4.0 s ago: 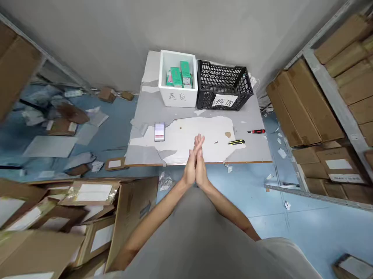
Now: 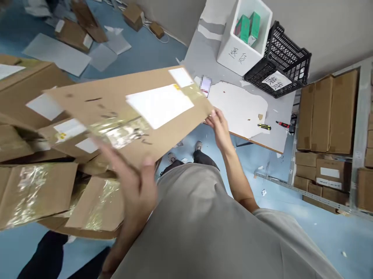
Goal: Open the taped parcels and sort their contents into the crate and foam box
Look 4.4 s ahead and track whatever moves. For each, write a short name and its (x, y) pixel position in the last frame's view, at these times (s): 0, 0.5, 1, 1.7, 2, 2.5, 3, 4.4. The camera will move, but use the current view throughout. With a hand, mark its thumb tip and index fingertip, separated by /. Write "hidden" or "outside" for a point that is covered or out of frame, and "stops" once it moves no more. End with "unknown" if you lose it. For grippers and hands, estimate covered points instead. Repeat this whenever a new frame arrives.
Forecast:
long taped cardboard parcel with white labels: (140, 112) (231, 98) (230, 100) (236, 97) stops
cardboard parcel with yellow tape stripe: (101, 204) (101, 204) (101, 204) (101, 204) (101, 204) (100, 208) (67, 201) (259, 105)
right hand: (211, 109)/(204, 105) (253, 92)/(253, 90) (246, 91)/(247, 88) (181, 123)/(178, 119) (136, 165)/(130, 156) (120, 197)/(124, 184) (127, 165)/(134, 146) (250, 121)/(244, 118)

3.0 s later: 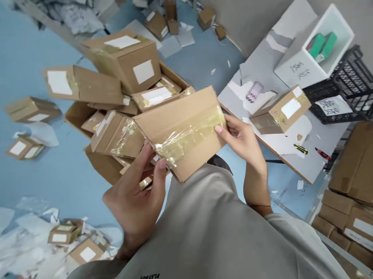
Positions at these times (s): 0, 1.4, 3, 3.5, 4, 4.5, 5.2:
cardboard parcel with yellow tape stripe: (182, 133) (307, 123) (305, 126) (305, 126) (305, 126) (305, 126) (291, 123)
taped cardboard parcel with overlapping white labels: (117, 135) (117, 135) (93, 143) (265, 114) (365, 156) (313, 140) (298, 143)
left hand: (162, 162)/(149, 141) (277, 138)/(270, 135) (131, 163)/(77, 150) (263, 149)/(256, 121) (362, 187)/(349, 165) unknown
right hand: (216, 126)/(215, 115) (292, 136)/(286, 131) unknown

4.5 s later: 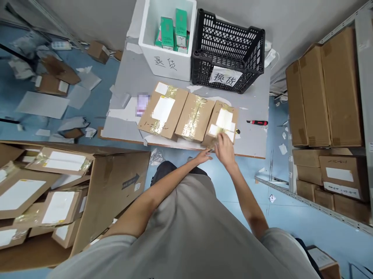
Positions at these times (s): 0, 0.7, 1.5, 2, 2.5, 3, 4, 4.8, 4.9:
long taped cardboard parcel with white labels: (163, 111) (161, 110) (174, 87) (189, 88) (187, 90) (180, 107) (167, 123) (168, 137) (168, 137)
cardboard parcel with yellow tape stripe: (195, 118) (194, 119) (206, 92) (216, 91) stops
taped cardboard parcel with overlapping white labels: (221, 126) (220, 130) (234, 99) (241, 95) stops
right hand: (215, 144)/(214, 135) (218, 140)/(225, 140) (235, 114)/(239, 111) (242, 107)/(243, 106) (200, 117)/(199, 114) (188, 136)/(190, 133) (196, 130)/(203, 120) (194, 152)/(197, 143) (191, 152)/(195, 142)

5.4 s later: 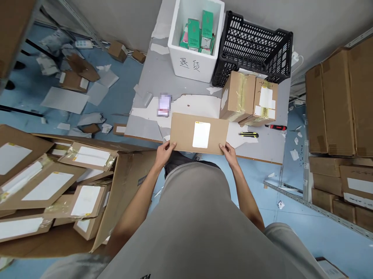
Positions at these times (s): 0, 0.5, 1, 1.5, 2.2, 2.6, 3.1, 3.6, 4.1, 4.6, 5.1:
long taped cardboard parcel with white labels: (199, 134) (198, 133) (199, 132) (199, 134) (199, 132) (198, 133) (198, 131) (198, 130) (204, 124) (218, 124) (210, 123)
left hand: (176, 143)/(176, 141) (172, 145)/(173, 142) (176, 143)/(174, 141) (171, 132)/(174, 135) (177, 147)/(178, 143) (176, 134)/(178, 138) (176, 148)/(176, 145) (174, 129)/(173, 129) (186, 127)/(184, 120) (238, 150)/(242, 130) (207, 132)/(198, 120)
right hand: (219, 144)/(217, 141) (220, 152)/(217, 148) (221, 147)/(220, 148) (227, 134)/(222, 133) (219, 145)/(218, 142) (220, 138)/(216, 142) (217, 150)/(216, 150) (222, 133)/(221, 136) (230, 129)/(227, 132) (246, 131)/(244, 140) (237, 131)/(234, 137)

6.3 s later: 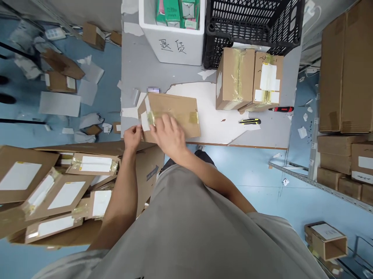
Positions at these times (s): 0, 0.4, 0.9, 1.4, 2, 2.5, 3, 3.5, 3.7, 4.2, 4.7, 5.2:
long taped cardboard parcel with white labels: (170, 117) (193, 121) (194, 135) (194, 134) (194, 126) (195, 126) (190, 125) (190, 125) (190, 125) (191, 124) (195, 124) (198, 124)
cardboard parcel with yellow tape stripe: (235, 78) (235, 78) (235, 78) (235, 78) (235, 78) (235, 78) (235, 77) (250, 79) stops
taped cardboard parcel with overlapping white labels: (268, 81) (268, 81) (268, 81) (268, 81) (268, 81) (268, 81) (268, 79) (284, 80) stops
yellow and black utility knife: (250, 122) (250, 122) (250, 122) (250, 122) (250, 122) (250, 122) (250, 122) (250, 122) (250, 122) (245, 118) (223, 112) (188, 121)
right hand: (150, 124)/(153, 125) (219, 124)/(219, 125) (220, 150)/(220, 149) (221, 146)/(220, 145) (221, 131)/(219, 133) (239, 116)/(244, 115) (263, 96)/(269, 94) (284, 102)/(286, 99) (269, 120)/(270, 114) (244, 120)/(243, 120) (226, 121)/(219, 112) (188, 124)/(194, 130)

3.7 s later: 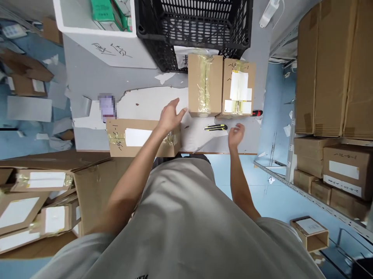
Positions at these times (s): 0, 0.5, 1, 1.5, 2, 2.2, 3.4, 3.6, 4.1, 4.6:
long taped cardboard parcel with white labels: (143, 138) (144, 138) (147, 137) stops
yellow and black utility knife: (216, 127) (209, 126) (140, 136) (102, 146) (113, 148) (112, 147) (133, 144) (140, 144) (177, 144) (188, 144)
left hand: (187, 110)/(180, 99) (130, 132)/(122, 125) (114, 139)/(114, 127) (115, 141)/(117, 126) (116, 143)/(122, 133) (119, 143)/(123, 132) (118, 142)/(125, 132) (115, 137)/(124, 132) (114, 135)/(121, 131) (118, 135)/(121, 132)
right hand: (235, 128)/(237, 120) (208, 128)/(209, 128) (142, 148)/(150, 132) (105, 151)/(126, 152) (115, 153)/(130, 144) (114, 150)/(127, 141) (140, 146)/(147, 142) (147, 144)/(152, 141) (185, 146)/(185, 142) (195, 145)/(193, 144)

